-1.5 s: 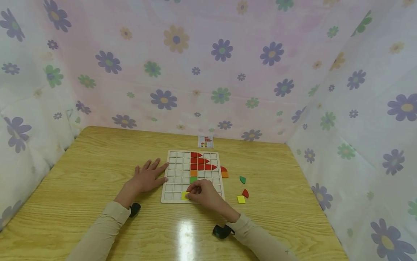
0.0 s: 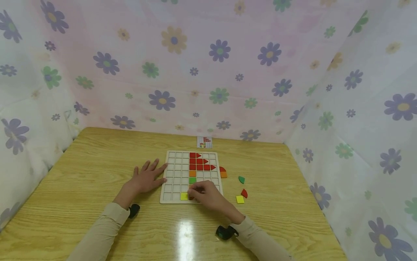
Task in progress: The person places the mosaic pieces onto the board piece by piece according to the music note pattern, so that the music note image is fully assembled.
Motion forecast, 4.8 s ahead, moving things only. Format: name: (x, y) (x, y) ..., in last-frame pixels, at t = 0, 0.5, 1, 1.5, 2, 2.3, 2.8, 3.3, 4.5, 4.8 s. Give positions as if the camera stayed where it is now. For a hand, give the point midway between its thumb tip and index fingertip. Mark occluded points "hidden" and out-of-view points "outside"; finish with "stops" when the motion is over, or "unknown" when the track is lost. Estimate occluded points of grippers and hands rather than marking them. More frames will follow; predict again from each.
yellow square tile: (240, 199) (240, 199) (240, 199) (238, 195) (236, 194) (228, 191) (204, 196) (192, 193) (185, 188) (185, 188)
right hand: (191, 193) (221, 186) (241, 198) (240, 198) (238, 198) (230, 191) (209, 196) (197, 194) (190, 188) (189, 188)

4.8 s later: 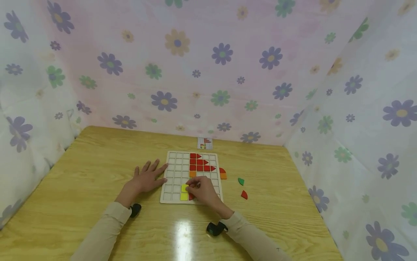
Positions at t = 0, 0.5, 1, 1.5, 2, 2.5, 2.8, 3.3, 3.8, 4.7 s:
red quarter-circle tile: (222, 171) (222, 171) (222, 171) (222, 171) (222, 171) (222, 171) (222, 171) (222, 170) (222, 171) (204, 181)
right hand: (189, 188) (189, 188) (189, 187) (200, 177) (227, 173) (228, 176) (228, 175) (229, 170) (226, 172) (207, 181)

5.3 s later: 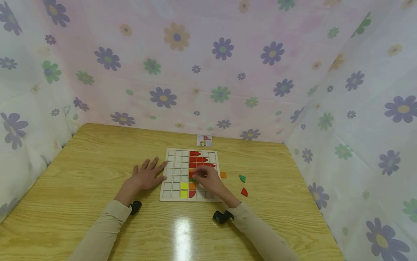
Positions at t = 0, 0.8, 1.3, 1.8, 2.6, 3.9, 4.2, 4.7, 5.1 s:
red quarter-circle tile: (192, 175) (185, 175) (184, 178) stops
right hand: (196, 176) (189, 176) (187, 179) (187, 179) (187, 179) (225, 176) (242, 188) (246, 193) (241, 194)

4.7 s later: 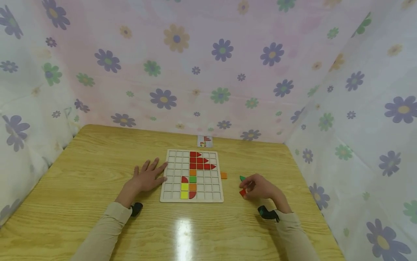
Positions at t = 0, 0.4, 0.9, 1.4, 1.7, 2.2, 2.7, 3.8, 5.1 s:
red quarter-circle tile: (243, 193) (237, 192) (228, 196) (222, 187) (213, 190) (196, 190) (183, 182) (179, 178) (177, 180)
right hand: (246, 194) (241, 195) (232, 198) (224, 189) (216, 189) (200, 189) (188, 181) (182, 177) (180, 179)

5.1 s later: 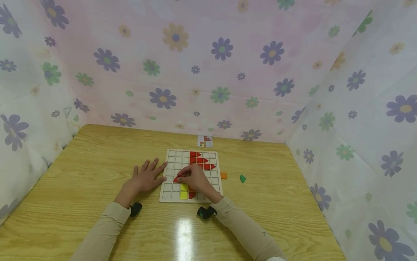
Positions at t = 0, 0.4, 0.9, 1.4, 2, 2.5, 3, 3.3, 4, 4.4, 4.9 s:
orange square tile: (224, 175) (224, 175) (224, 175) (224, 175) (224, 175) (224, 175) (224, 176) (224, 176) (202, 185) (186, 190) (178, 187)
right hand: (180, 179) (180, 179) (180, 178) (185, 167) (208, 165) (230, 175) (230, 178) (230, 177) (207, 186) (191, 191) (183, 187)

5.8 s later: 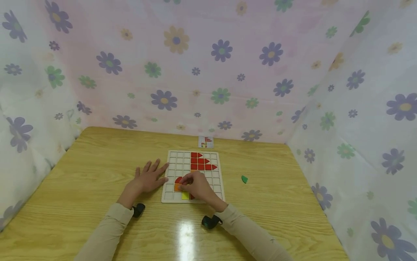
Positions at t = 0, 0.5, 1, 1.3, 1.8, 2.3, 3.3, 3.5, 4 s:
green quarter-circle tile: (244, 179) (244, 179) (244, 179) (244, 179) (242, 180) (234, 180) (183, 197) (182, 196) (179, 196)
right hand: (182, 187) (182, 186) (210, 169) (240, 175) (245, 183) (237, 181) (188, 199) (186, 197) (183, 196)

